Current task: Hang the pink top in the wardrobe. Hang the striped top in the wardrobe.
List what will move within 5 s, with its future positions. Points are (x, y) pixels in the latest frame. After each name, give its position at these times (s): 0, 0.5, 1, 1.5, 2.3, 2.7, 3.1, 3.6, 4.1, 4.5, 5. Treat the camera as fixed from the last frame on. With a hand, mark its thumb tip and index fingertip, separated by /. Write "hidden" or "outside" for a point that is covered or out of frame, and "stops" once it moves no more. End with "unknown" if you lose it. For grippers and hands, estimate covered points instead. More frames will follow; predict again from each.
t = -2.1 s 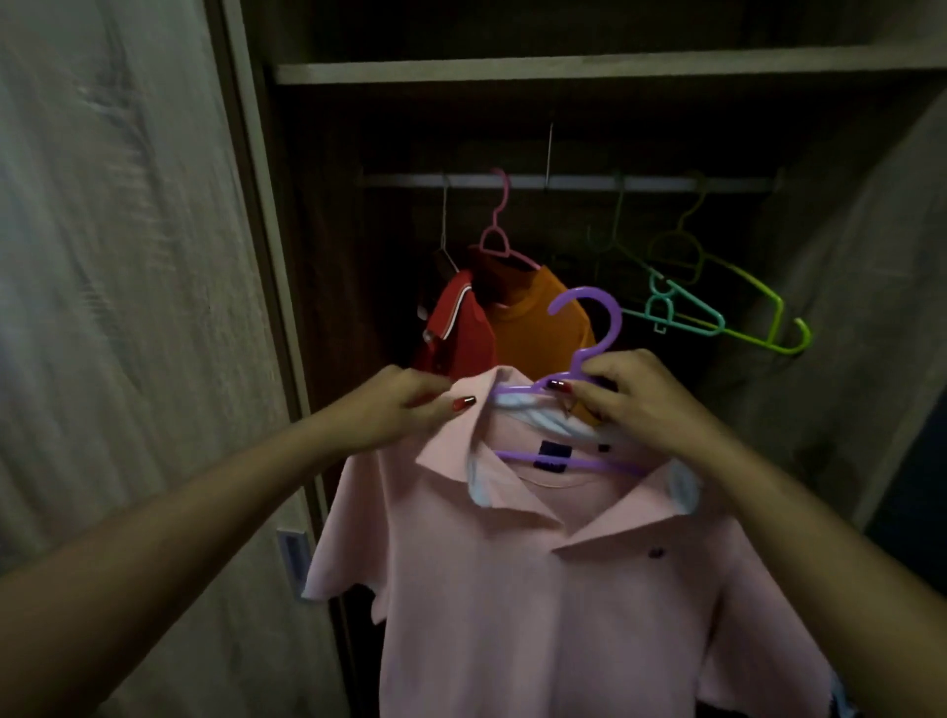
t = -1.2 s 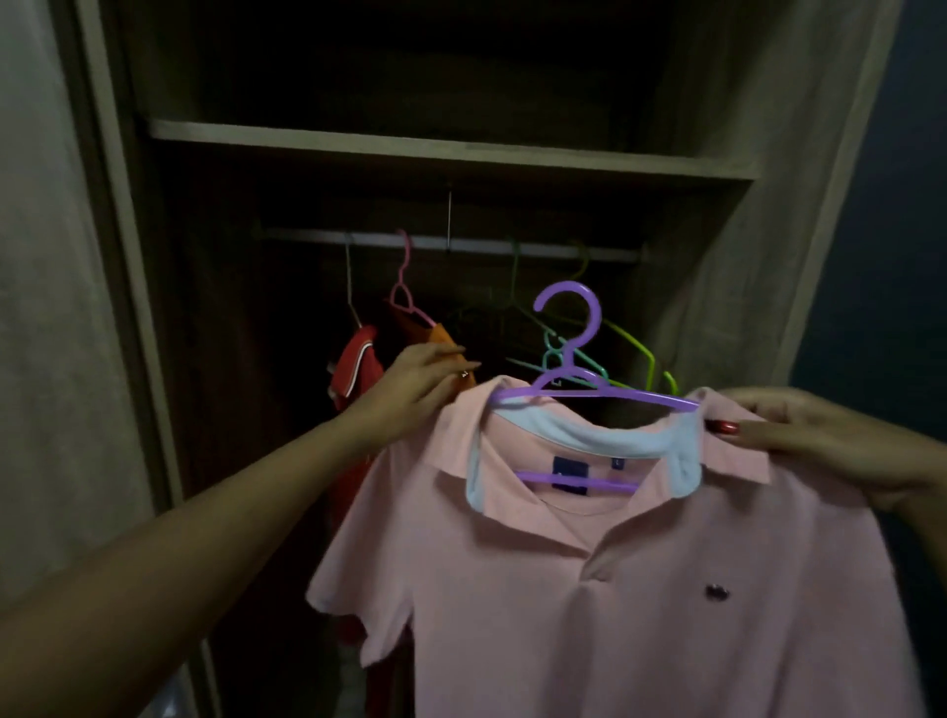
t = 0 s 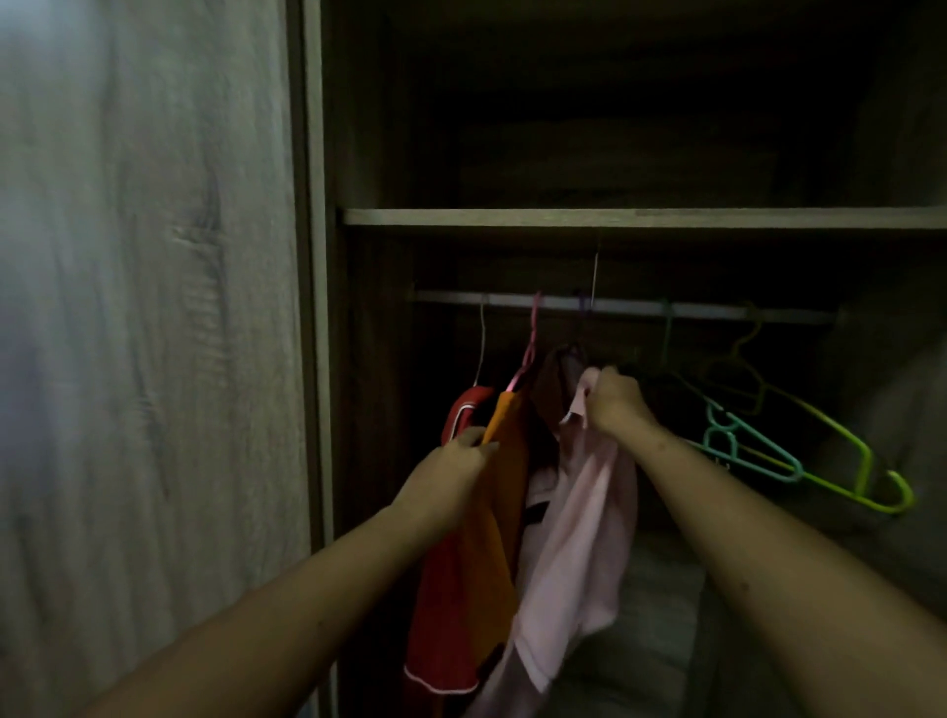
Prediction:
pink polo shirt: (570, 540) (722, 548) stops
white polo shirt with navy stripes: hidden hidden outside outside outside outside outside (543, 663) (519, 576) (480, 592) (557, 631)
mint green hanger: (703, 417) (703, 417) (703, 417) (703, 417) (703, 417) (703, 417) (703, 417) (703, 417) (708, 395) (732, 464) outside
lime green hanger: (777, 422) (777, 422) (777, 422) (777, 422) (777, 422) (777, 422) (777, 422) (777, 422) (811, 411) (798, 418) (798, 418)
orange top: (496, 533) (450, 562) stops
red polo shirt with white trim: (444, 577) (564, 599) stops
left hand: (475, 473)/(499, 435) (421, 494)/(446, 459) outside outside outside outside unknown
right hand: (602, 395)/(602, 387) (484, 386)/(482, 363) outside outside outside outside (202, 479)/(166, 487) (669, 402)/(654, 391) (709, 398)/(706, 396) (715, 470)/(716, 460) (810, 388)/(809, 395)

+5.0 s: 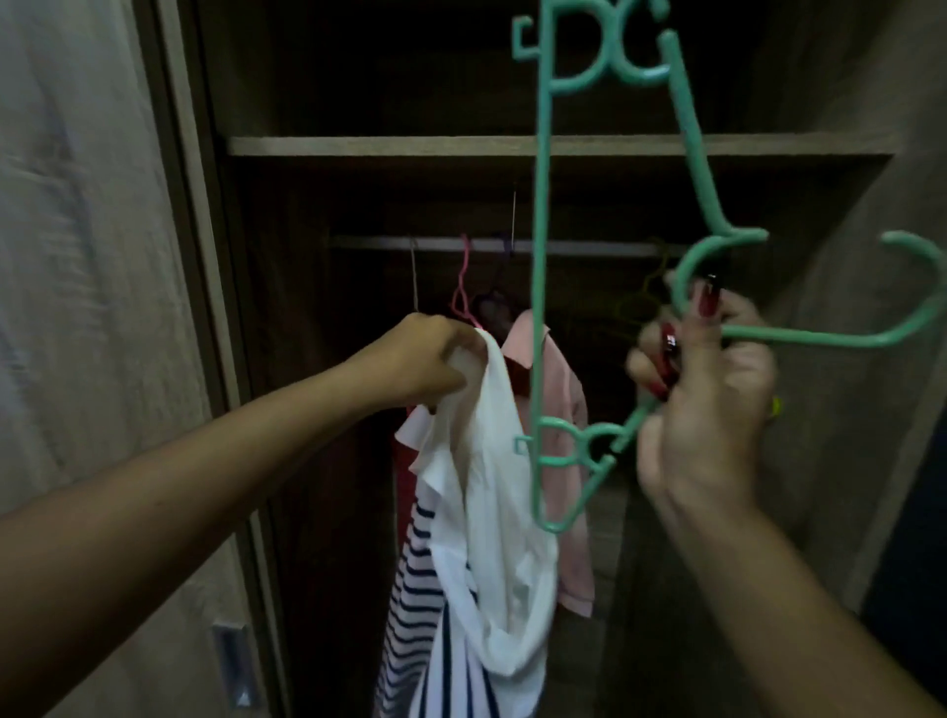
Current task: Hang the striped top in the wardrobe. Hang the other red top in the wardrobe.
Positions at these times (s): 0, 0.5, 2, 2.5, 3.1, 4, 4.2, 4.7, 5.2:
pink polo shirt: (562, 459) (562, 459) (562, 459) (502, 461) (493, 490) hidden hidden hidden hidden
white polo shirt with navy stripes: (466, 548) (495, 600) (803, 631) (732, 506) (597, 491) hidden hidden hidden hidden
mint green hanger: (621, 266) (546, 466) hidden (667, 304) (598, 312) hidden hidden hidden hidden
orange top: (515, 415) (515, 415) (515, 415) (486, 487) (431, 504) hidden hidden hidden hidden
left hand: (450, 373)/(486, 349) (363, 392)/(410, 375) (597, 383)/(594, 382) (501, 419)/(486, 424) (499, 402)/(478, 410) outside outside outside outside
right hand: (673, 301)/(670, 307) (590, 469)/(598, 488) unknown

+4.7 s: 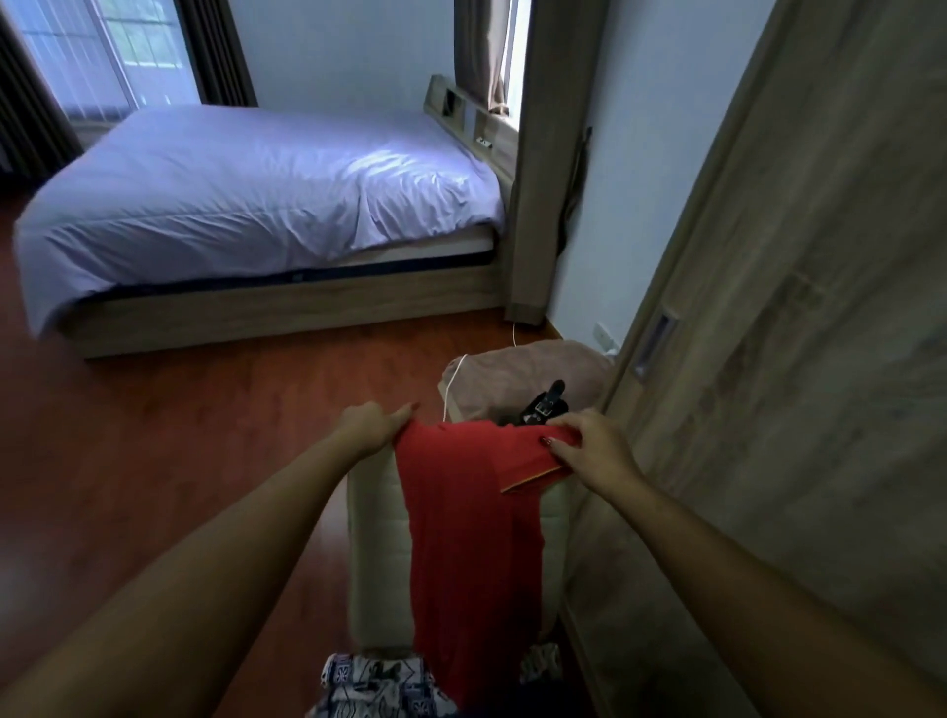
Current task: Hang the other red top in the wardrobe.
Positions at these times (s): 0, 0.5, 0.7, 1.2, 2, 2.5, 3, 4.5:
red polo shirt with yellow-striped collar: (473, 540) (475, 524) (467, 518) (465, 538) hidden hidden hidden hidden
left hand: (414, 406)/(387, 440) (413, 426)/(412, 428) (422, 449)/(416, 432) (436, 455)/(432, 447) unknown
right hand: (550, 441)/(551, 427) (553, 517)/(570, 530) (553, 479)/(560, 486) (525, 414)/(522, 412) unknown

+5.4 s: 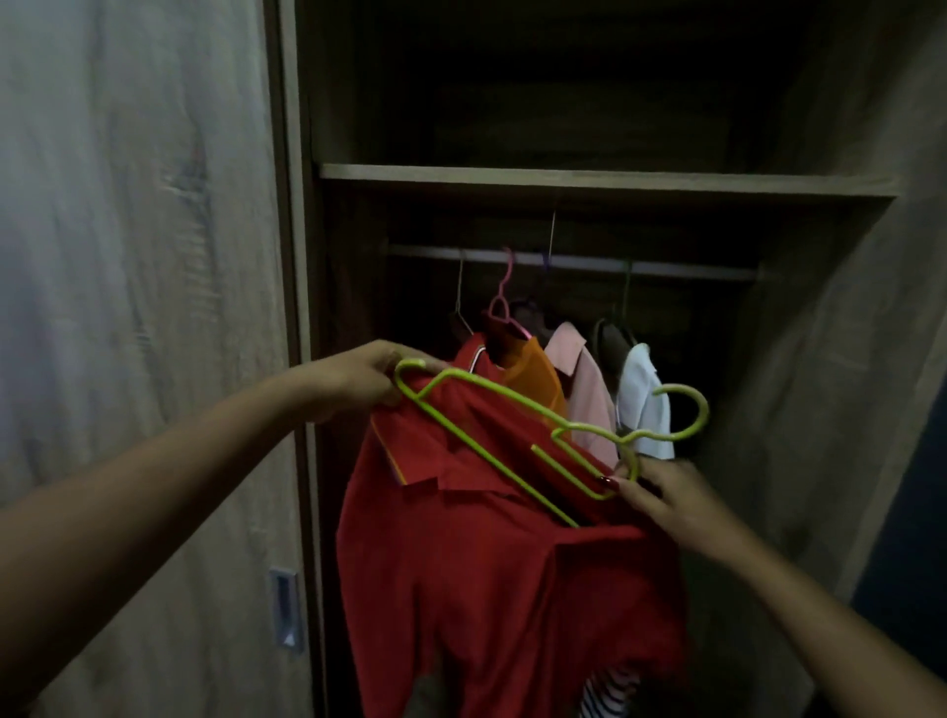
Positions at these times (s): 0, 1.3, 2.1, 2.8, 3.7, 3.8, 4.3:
white polo shirt with navy stripes: (639, 407) (639, 407) (639, 407) (555, 430) (660, 432) (665, 425) hidden
red polo shirt with yellow-striped collar: (503, 555) (518, 562) outside (748, 531) (695, 500) (695, 507) hidden
lime green hanger: (562, 444) (554, 412) (906, 459) (728, 344) (706, 327) (718, 296) hidden
left hand: (387, 404)/(453, 381) (468, 400)/(467, 413) (719, 416)/(725, 409) (603, 428)/(586, 425) (605, 433)/(599, 424) (595, 434)/(600, 413) outside/(179, 702)
right hand: (611, 479)/(612, 489) (670, 391)/(654, 402) outside (748, 340)/(756, 355) (700, 356)/(715, 343) (678, 348)/(688, 324) (310, 554)/(300, 545)

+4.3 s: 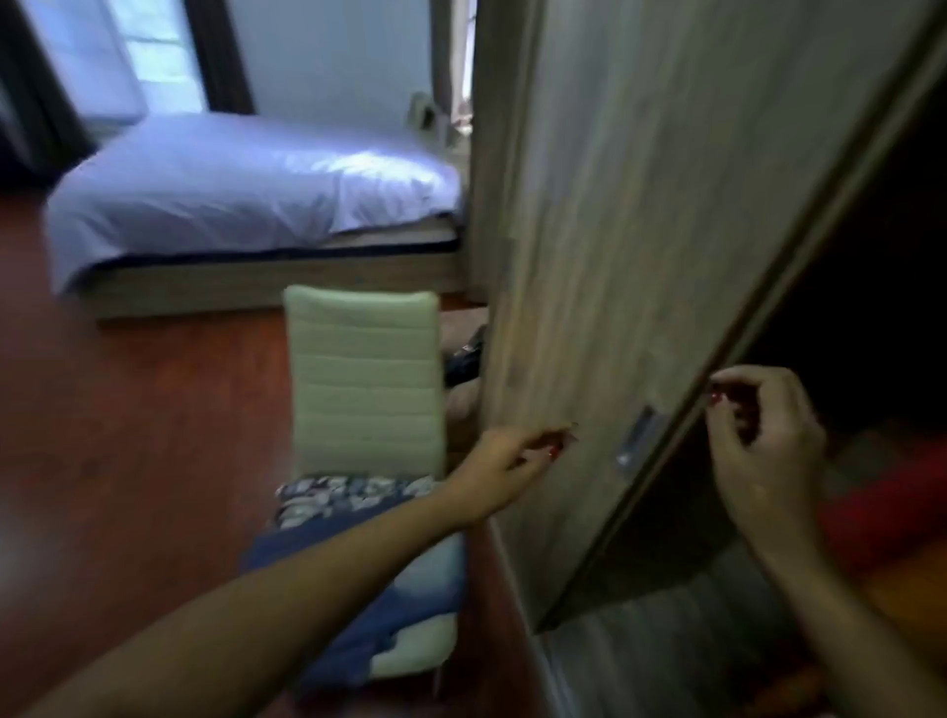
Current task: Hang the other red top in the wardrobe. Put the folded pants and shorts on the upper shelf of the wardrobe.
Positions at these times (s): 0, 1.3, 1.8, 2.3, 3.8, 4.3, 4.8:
blue jeans: (363, 592) (353, 590) (369, 558) (310, 597) (352, 605) (350, 605) (331, 599)
elephant-patterned shorts: (352, 496) (352, 496) (352, 496) (352, 496) (352, 496) (353, 506) (318, 484)
left hand: (531, 450)/(540, 430) (315, 634)/(289, 597) (302, 617)/(288, 597) (238, 585)/(242, 598) (277, 577)/(269, 580) (281, 575)/(271, 576) (306, 488)/(309, 459)
right hand: (700, 404)/(695, 389) (442, 583)/(446, 580) (427, 520)/(443, 511) (320, 650)/(295, 625) (430, 543)/(436, 557) (420, 500)/(427, 496) (338, 492)/(342, 473)

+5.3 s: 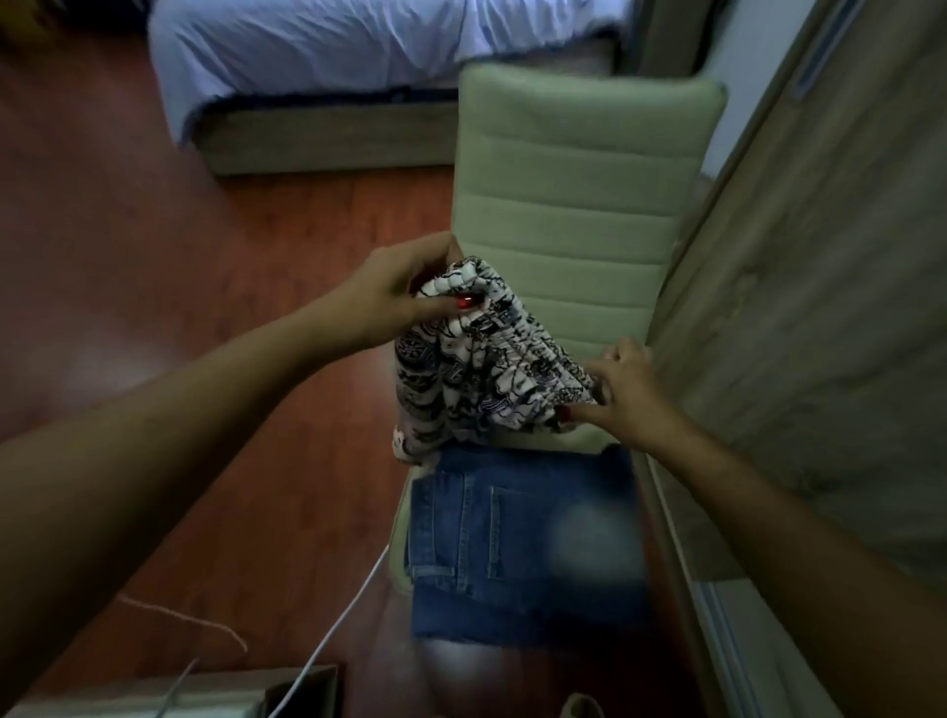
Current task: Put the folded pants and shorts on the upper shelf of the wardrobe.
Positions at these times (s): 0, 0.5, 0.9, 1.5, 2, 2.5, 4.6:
elephant-patterned shorts: (481, 363) (527, 224) (547, 181) (581, 229) (469, 268) (517, 177) (613, 518)
left hand: (471, 307)/(448, 291) outside outside outside outside outside (441, 454)/(448, 449)
right hand: (556, 408)/(560, 370) outside outside outside outside outside (761, 502)/(758, 507)

